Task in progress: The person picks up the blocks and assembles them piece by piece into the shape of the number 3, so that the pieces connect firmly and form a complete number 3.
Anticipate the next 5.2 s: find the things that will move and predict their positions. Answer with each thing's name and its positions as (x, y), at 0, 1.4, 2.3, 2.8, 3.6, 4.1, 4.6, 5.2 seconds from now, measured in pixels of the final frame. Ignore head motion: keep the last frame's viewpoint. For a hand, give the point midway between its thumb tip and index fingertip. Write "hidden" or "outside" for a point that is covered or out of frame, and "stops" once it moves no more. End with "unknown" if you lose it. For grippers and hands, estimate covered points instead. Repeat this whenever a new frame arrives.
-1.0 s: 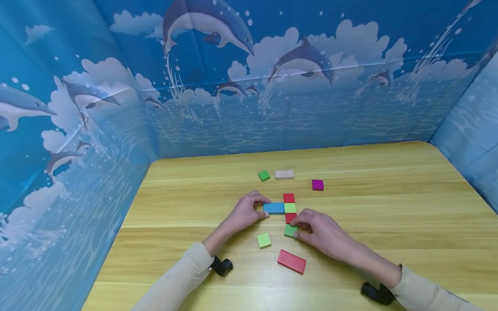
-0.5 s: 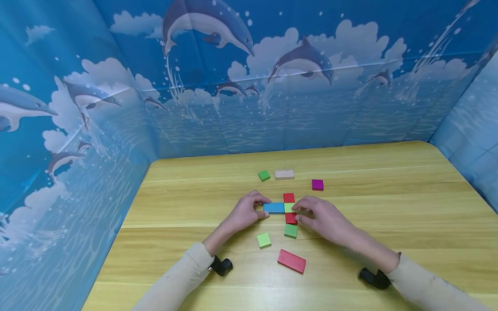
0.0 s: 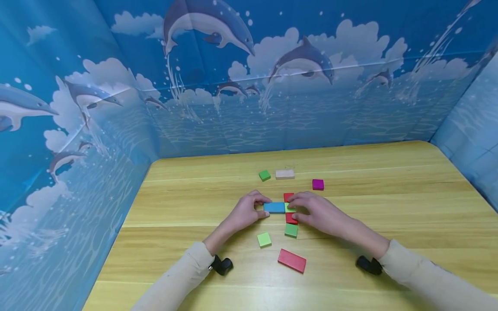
red rectangular block: (292, 261) (292, 261) (292, 261) (292, 261) (289, 254) (281, 245) (277, 240) (276, 240)
left hand: (278, 208) (281, 207) (288, 237) (294, 257) (292, 253) (285, 246) (280, 243) (280, 243)

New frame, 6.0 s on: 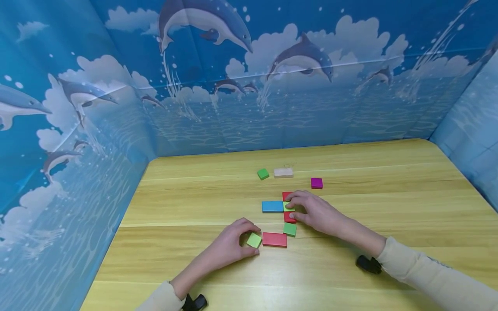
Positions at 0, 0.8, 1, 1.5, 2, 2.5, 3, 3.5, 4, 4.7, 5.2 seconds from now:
lime green square block: (254, 240) (249, 233) (250, 230) (254, 229) stops
left hand: (268, 242) (258, 234) (260, 232) (263, 232) (264, 233) (265, 233) (264, 222) (262, 209) (271, 204) (277, 206) (277, 206)

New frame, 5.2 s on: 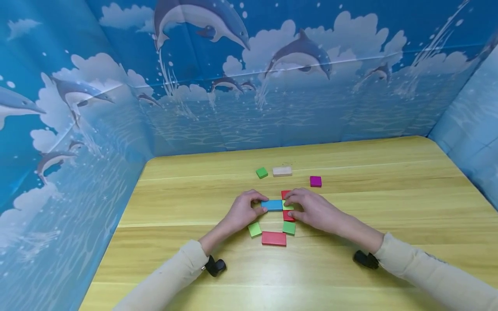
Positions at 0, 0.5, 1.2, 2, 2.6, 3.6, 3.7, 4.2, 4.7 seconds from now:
magenta square block: (316, 181) (316, 181) (316, 181) (314, 181) (307, 183) (294, 182) (292, 181) (286, 183) (286, 184)
right hand: (294, 212) (298, 203) (320, 188) (322, 182) (316, 183) (302, 181) (301, 181) (295, 183) (294, 181)

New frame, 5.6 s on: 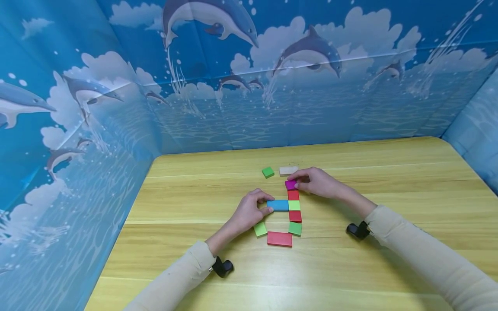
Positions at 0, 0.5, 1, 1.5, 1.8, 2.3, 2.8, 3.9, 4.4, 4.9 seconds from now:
left hand: (282, 205) (281, 205) (282, 204) (282, 204) (282, 204) (282, 204) (282, 205) (286, 172) (290, 171) (293, 171)
right hand: (300, 183) (299, 183) (300, 182) (301, 198) (301, 206) (301, 209) stops

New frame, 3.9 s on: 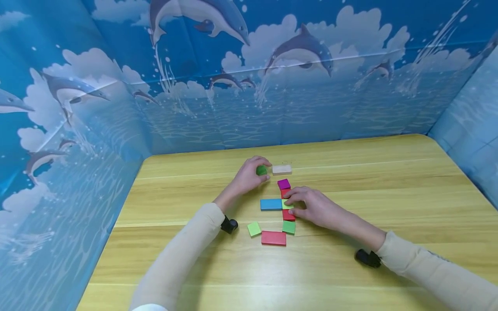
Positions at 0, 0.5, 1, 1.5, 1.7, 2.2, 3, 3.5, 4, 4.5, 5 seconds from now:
pale wooden rectangular block: (282, 169) (282, 169) (282, 170) (276, 164) (271, 164) (266, 173) (265, 181) (267, 179) stops
left hand: (279, 171) (283, 170) (285, 170) (280, 165) (276, 165) (269, 175) (269, 182) (271, 180) (273, 180) (269, 172) (271, 167)

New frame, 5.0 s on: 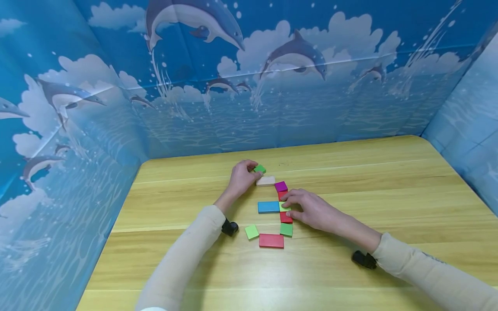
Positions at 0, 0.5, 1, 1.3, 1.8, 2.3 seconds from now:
green square block: (260, 169) (257, 167) (251, 168) (244, 170) (247, 183) (250, 183)
left hand: (268, 169) (267, 166) (260, 166) (254, 170) (257, 182) (259, 183)

